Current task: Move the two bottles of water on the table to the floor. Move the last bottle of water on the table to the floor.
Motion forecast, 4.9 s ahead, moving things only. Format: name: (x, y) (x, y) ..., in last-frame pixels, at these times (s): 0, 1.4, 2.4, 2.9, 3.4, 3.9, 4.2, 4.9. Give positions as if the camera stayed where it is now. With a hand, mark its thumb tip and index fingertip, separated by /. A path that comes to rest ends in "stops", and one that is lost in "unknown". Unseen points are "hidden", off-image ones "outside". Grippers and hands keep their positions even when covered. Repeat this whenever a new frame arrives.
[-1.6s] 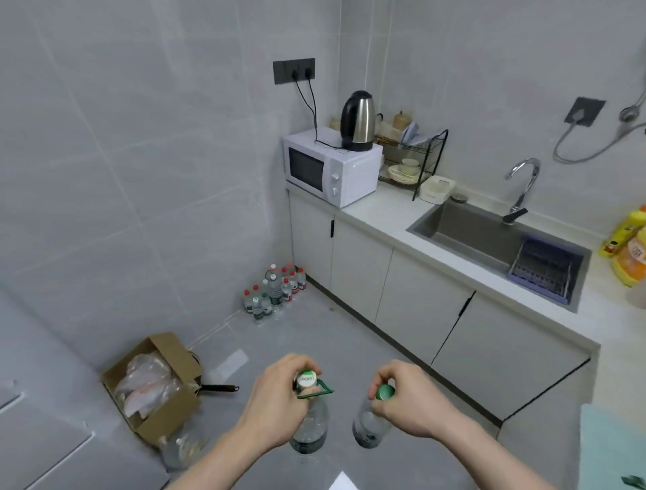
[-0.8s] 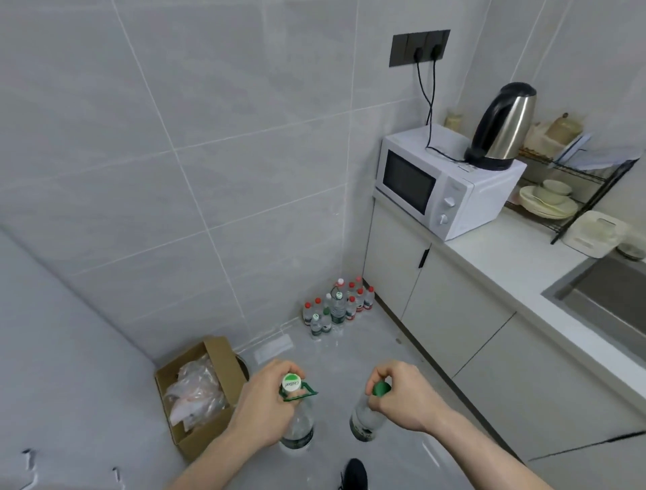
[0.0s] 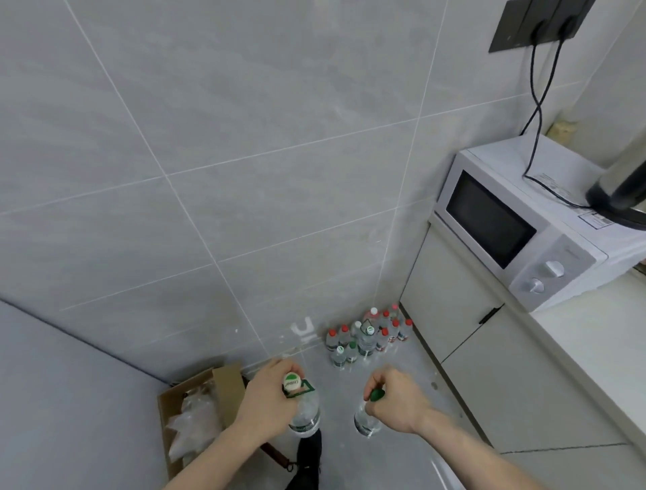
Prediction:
large water bottle with green handle: (303, 409) (313, 349) (320, 343) (315, 343) (315, 343) (315, 343) hidden hidden
small water bottle with green cap: (368, 416) (331, 354) (328, 356) (325, 357) (325, 357) (325, 357) hidden hidden
left hand: (299, 399)/(303, 385) (310, 341)/(316, 337) (316, 341)/(324, 333) (316, 339)/(325, 322) (338, 344)/(351, 326) (435, 472)/(477, 469) outside unknown
right hand: (373, 409)/(368, 404) (331, 357)/(328, 353) (328, 364)/(325, 352) (347, 361)/(345, 347) (376, 365)/(382, 347) outside unknown

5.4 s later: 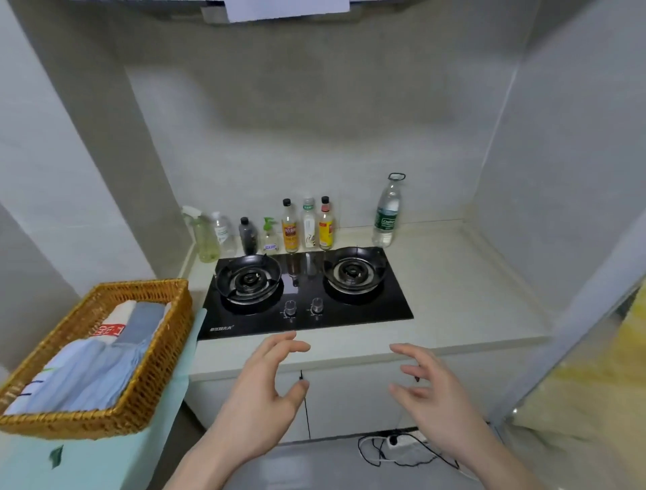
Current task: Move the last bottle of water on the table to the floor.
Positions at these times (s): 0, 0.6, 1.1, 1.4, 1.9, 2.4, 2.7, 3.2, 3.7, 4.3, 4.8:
large water bottle with green label and handle: (388, 212) (388, 212) (388, 212) (388, 212) (388, 212) (390, 212) (388, 213) (399, 214) (417, 243) (362, 308) (295, 454)
left hand: (306, 381)/(310, 352) (386, 262)/(388, 241) (364, 227)/(365, 210) (368, 212)/(369, 197) (382, 200)/(380, 188) (390, 193)/(387, 181) (393, 196)/(388, 186) (393, 201)/(388, 191) (393, 216)/(385, 204) (359, 320)/(340, 309) outside
right hand: (393, 384)/(390, 350) (438, 260)/(436, 240) (403, 226)/(400, 210) (409, 212)/(406, 196) (410, 190)/(407, 174) (404, 183)/(400, 168) (404, 185)/(398, 174) (408, 179)/(416, 182) (416, 190)/(431, 184) (373, 263)/(380, 259) (287, 428)/(307, 398)

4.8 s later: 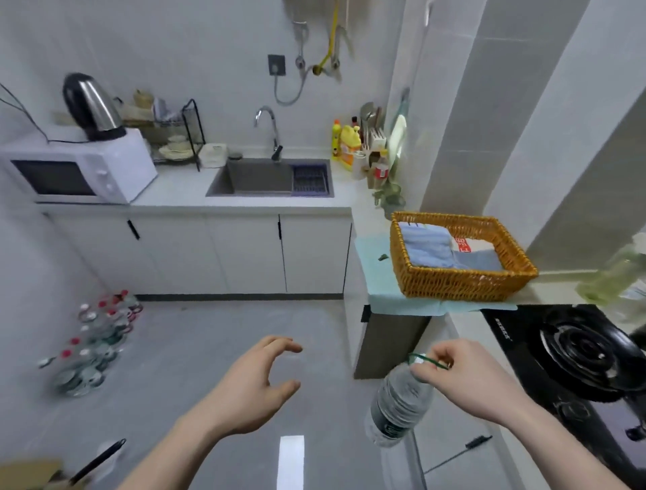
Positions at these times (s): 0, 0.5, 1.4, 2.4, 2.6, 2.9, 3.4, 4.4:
large water bottle with green label and handle: (400, 403) (272, 346) (117, 320) (10, 313) outside outside (8, 377) (33, 399)
left hand: (299, 379)/(303, 351) (180, 346)/(179, 325) (12, 361)/outside outside outside outside outside outside
right hand: (415, 365)/(445, 381) (254, 312)/(274, 311) (81, 289)/(98, 280) outside outside outside outside (13, 387)/(19, 385)

